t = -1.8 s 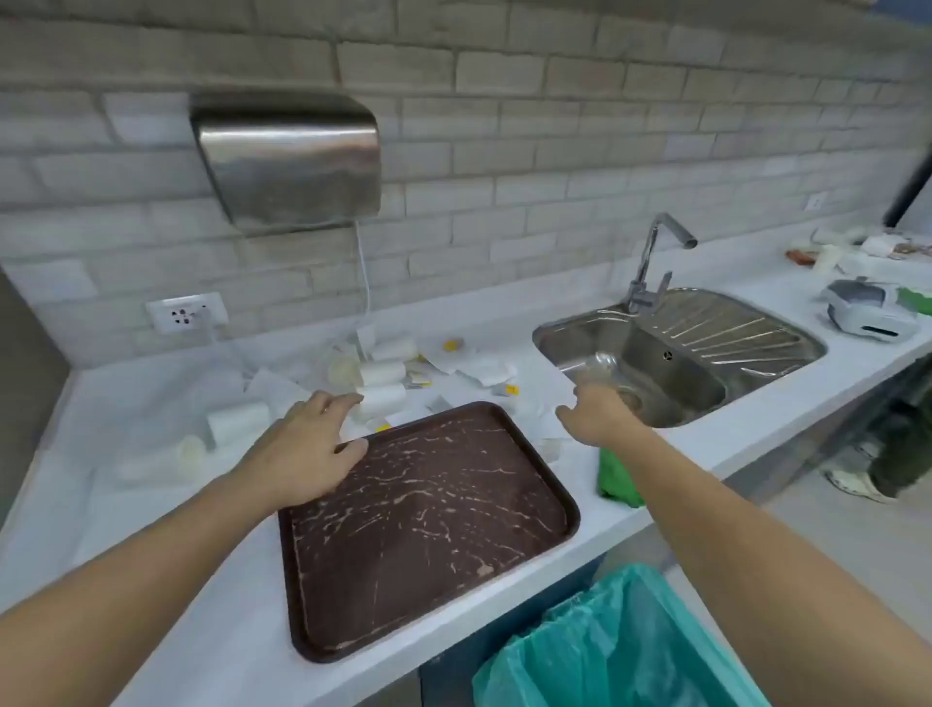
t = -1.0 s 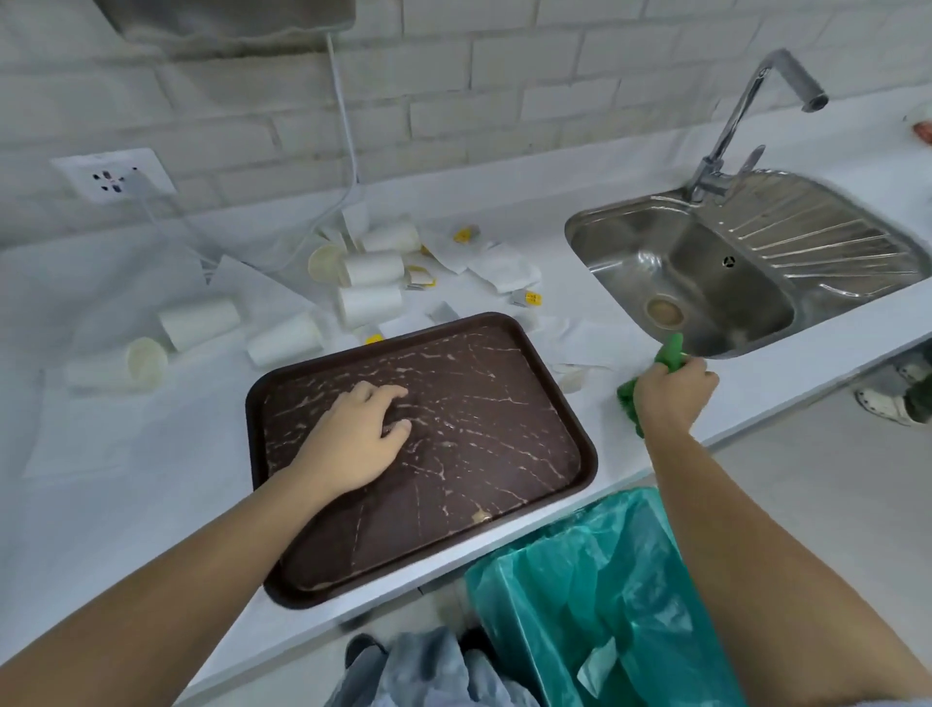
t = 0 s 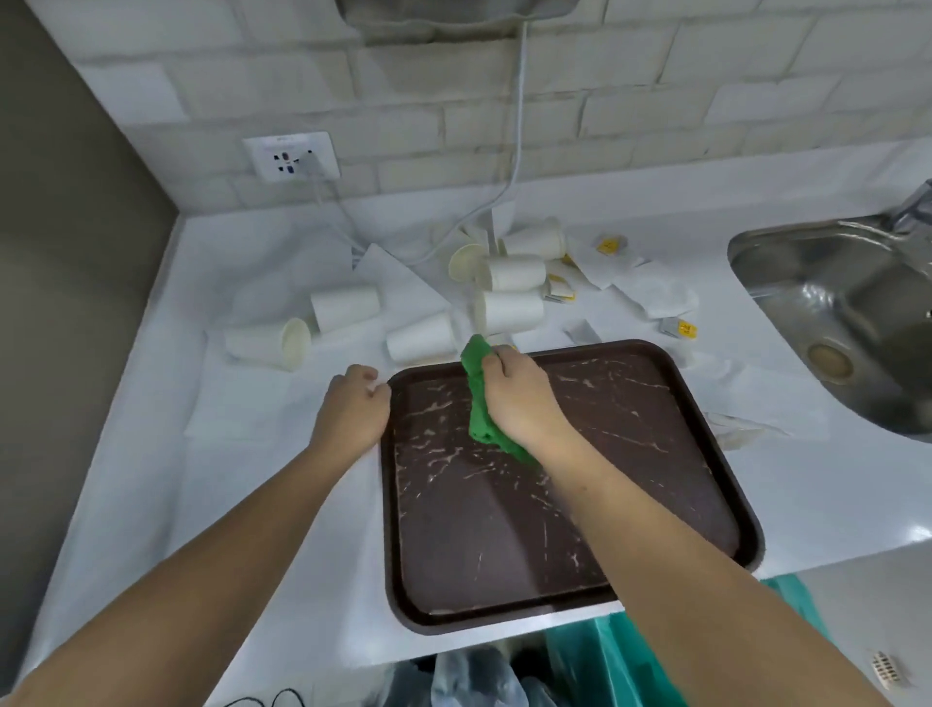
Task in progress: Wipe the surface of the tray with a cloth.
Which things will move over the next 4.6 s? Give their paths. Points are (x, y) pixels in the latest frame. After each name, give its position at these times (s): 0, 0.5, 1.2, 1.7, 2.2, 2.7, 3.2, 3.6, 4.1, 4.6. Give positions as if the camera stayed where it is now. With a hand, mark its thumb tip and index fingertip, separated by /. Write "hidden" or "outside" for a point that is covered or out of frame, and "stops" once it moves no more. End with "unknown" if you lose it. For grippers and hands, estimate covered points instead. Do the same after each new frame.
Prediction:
brown plastic tray: (561, 481) (565, 480) (563, 480) (559, 474) (557, 457) (561, 454) (556, 452) (557, 451) (551, 450) (550, 454)
green cloth: (488, 399) (410, 381) (399, 427) (402, 468) (405, 490) (407, 508) (409, 536) (409, 558) (423, 590) (458, 452)
left hand: (384, 384)/(379, 376) (381, 402)/(394, 383) (381, 400)/(393, 381) (379, 395)/(393, 386) (384, 438)/(390, 413) (389, 439)/(393, 414) (389, 432)/(391, 418) (397, 440)/(391, 418) stops
right hand: (492, 357)/(486, 372) (424, 393)/(426, 379) (405, 421)/(396, 419) (411, 464)/(403, 459) (413, 492)/(403, 484) (416, 508)/(407, 501) (413, 538)/(401, 525) (415, 553)/(398, 548) (437, 573)/(407, 579) (477, 456)/(462, 441)

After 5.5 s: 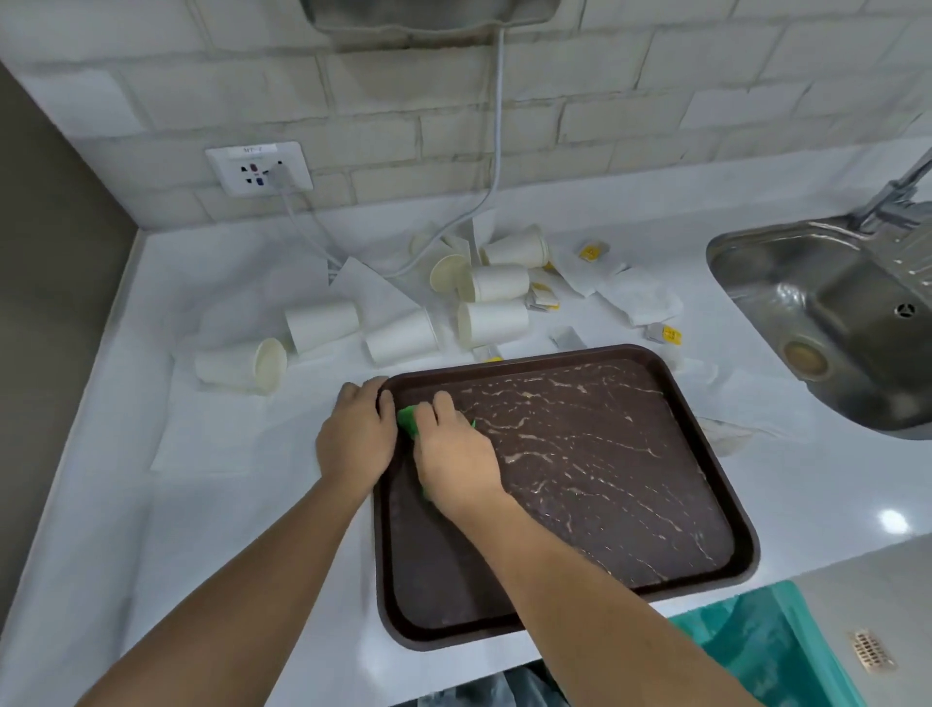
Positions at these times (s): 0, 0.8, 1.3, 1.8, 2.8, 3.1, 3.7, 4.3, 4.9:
brown plastic tray: (553, 488) (551, 491) (549, 496) (541, 497) (531, 496) (529, 500) (532, 502) stops
green cloth: (412, 421) (452, 397) (428, 396) (495, 397) (552, 387) (621, 381) (628, 414) (657, 440) (577, 415)
left hand: (379, 392)/(380, 373) (375, 392)/(384, 378) (374, 396)/(385, 381) (396, 398)/(393, 368) (463, 373)/(458, 372) (463, 374)/(451, 371) (465, 377)/(451, 373) (468, 382)/(454, 386) (370, 423)/(370, 415)
right hand: (429, 446)/(426, 427) (471, 401)/(473, 382) (445, 404)/(446, 396) (508, 402)/(512, 387) (563, 376)/(566, 373) (643, 373)/(641, 372) (650, 390)/(649, 376) (683, 438)/(680, 426) (588, 448)/(587, 427)

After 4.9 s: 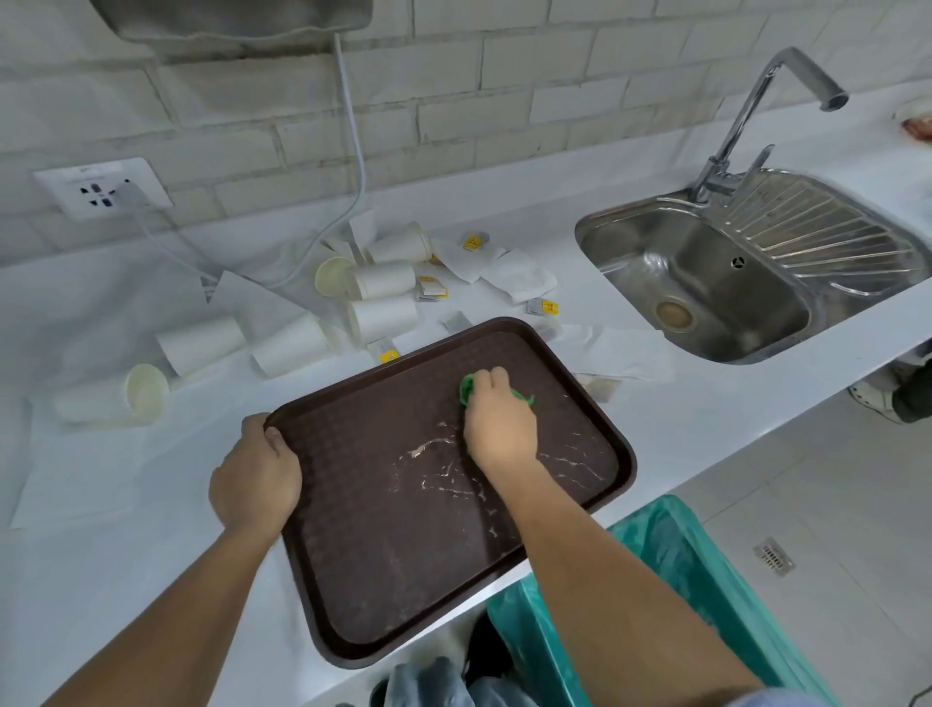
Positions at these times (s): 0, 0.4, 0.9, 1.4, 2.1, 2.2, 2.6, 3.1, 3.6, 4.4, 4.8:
brown plastic tray: (444, 481) (451, 477) (453, 477) (460, 476) (464, 478) (461, 481) (454, 484) (449, 478) (451, 489) (478, 490) (480, 488)
green cloth: (469, 389) (468, 389) (459, 391) (457, 370) (372, 391) (424, 375) (521, 360) (574, 448) (573, 461) (600, 510) (595, 490)
left hand: (263, 432)/(265, 425) (270, 430)/(270, 432) (272, 428)/(272, 430) (261, 430)/(275, 423) (262, 430)/(277, 429) (271, 424)/(276, 429) (272, 426)/(272, 430) (272, 425)/(272, 429) (463, 522)/(428, 470) (513, 597)/(508, 583) (513, 597)/(509, 581)
right hand: (484, 418)/(479, 399) (485, 401)/(477, 386) (477, 411)/(467, 389) (476, 388)/(467, 371) (399, 416)/(372, 405) (445, 409)/(422, 389) (526, 384)/(532, 365) (581, 451)/(586, 451) (586, 448)/(587, 443) (591, 472)/(614, 483) (595, 492)/(622, 475)

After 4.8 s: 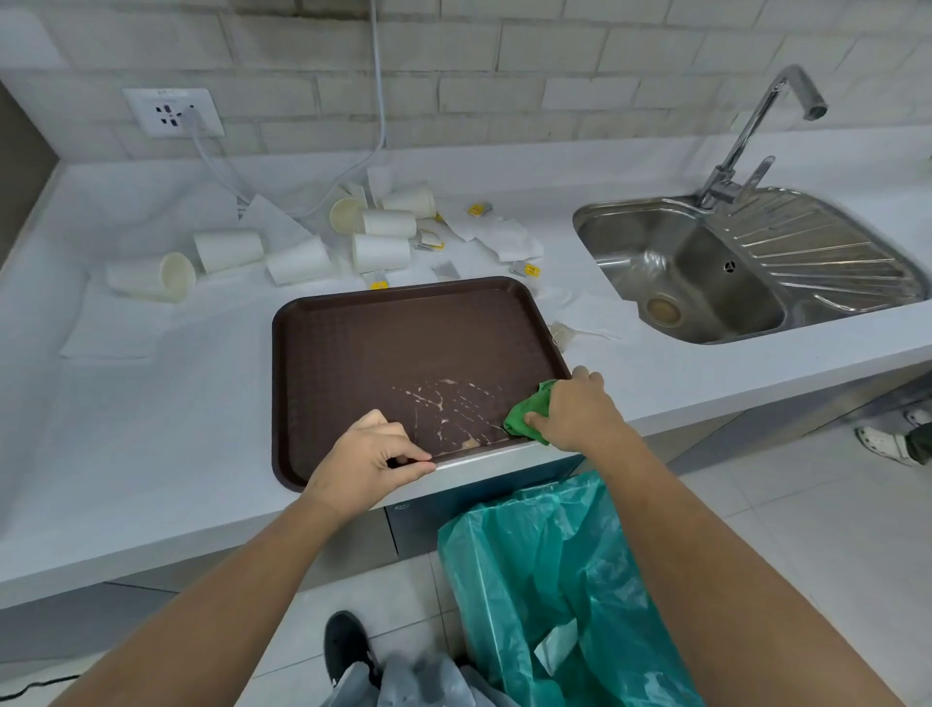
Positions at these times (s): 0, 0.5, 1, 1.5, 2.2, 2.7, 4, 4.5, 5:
green cloth: (529, 413) (462, 425) (456, 431) (331, 451) (366, 416) (464, 375) (409, 349) (374, 366) (488, 323)
left hand: (432, 469)/(433, 459) (429, 462)/(418, 458) (274, 391)/(273, 392) (274, 392)/(279, 392) (276, 392)/(285, 409) (279, 374)/(271, 388) (280, 368)/(270, 378) (281, 367)/(272, 378) (289, 318)/(275, 316)
right hand: (527, 412)/(556, 405) (459, 417)/(497, 412) (458, 436)/(462, 413) (341, 454)/(351, 428) (384, 443)/(361, 408) (455, 380)/(484, 348) (420, 370)/(421, 331) (390, 392)/(379, 357) (491, 347)/(497, 322)

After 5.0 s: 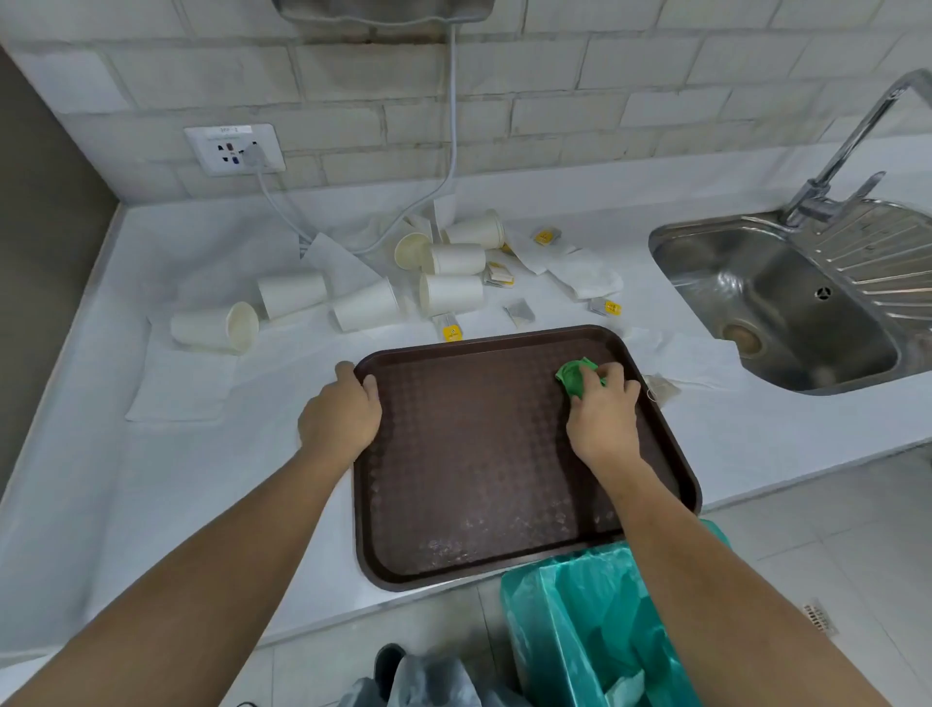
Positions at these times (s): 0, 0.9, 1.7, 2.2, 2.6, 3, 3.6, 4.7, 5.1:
green cloth: (577, 376) (425, 360) (389, 449) (390, 509) (399, 547) (517, 523) (622, 487) (601, 408) (595, 401)
left hand: (364, 376)/(346, 370) (359, 364)/(358, 370) (358, 377)/(349, 372) (350, 430)/(354, 445) (356, 459)/(350, 459) (355, 472)/(352, 469) (358, 465)/(350, 482) (359, 399)/(336, 411) (348, 396)/(344, 399)
right hand: (582, 404)/(586, 374) (423, 392)/(419, 366) (404, 466)/(391, 429) (414, 517)/(389, 509) (415, 553)/(390, 546) (545, 536)/(523, 544) (637, 500)/(622, 486) (615, 430)/(616, 400) (618, 432)/(609, 390)

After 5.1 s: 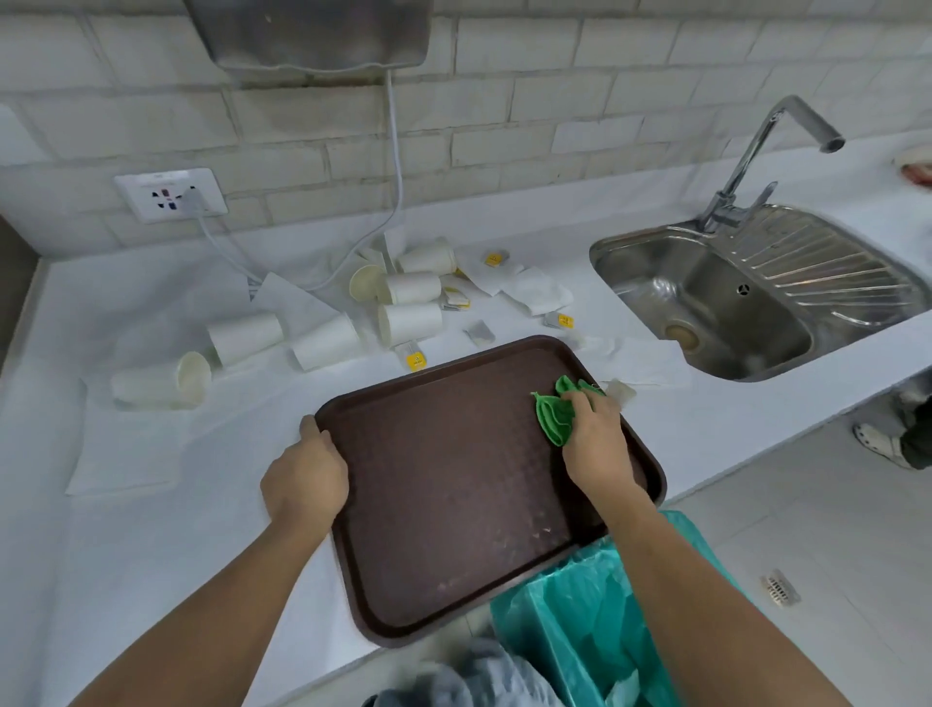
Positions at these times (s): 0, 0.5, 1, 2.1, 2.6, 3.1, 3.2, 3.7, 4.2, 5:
brown plastic tray: (481, 481) (481, 474) (484, 469) (482, 474) (480, 475) (481, 466) (483, 463) stops
green cloth: (561, 410) (485, 363) (487, 368) (487, 426) (418, 480) (524, 371) (485, 369) (341, 464) (368, 515) (406, 611)
left hand: (316, 434)/(311, 438) (309, 433)/(299, 421) (308, 431)/(302, 423) (307, 434)/(300, 427) (306, 434)/(301, 426) (312, 430)/(329, 419) (311, 428)/(327, 414) (317, 425)/(325, 409) (320, 431)/(310, 433) (332, 518)/(339, 539)
right hand: (585, 437)/(572, 397) (489, 378)/(486, 367) (506, 376)/(487, 363) (519, 454)/(487, 440) (454, 502)/(418, 491) (528, 389)/(544, 352) (486, 382)/(495, 358) (367, 477)/(339, 451) (383, 527)/(363, 484) (427, 611)/(403, 626)

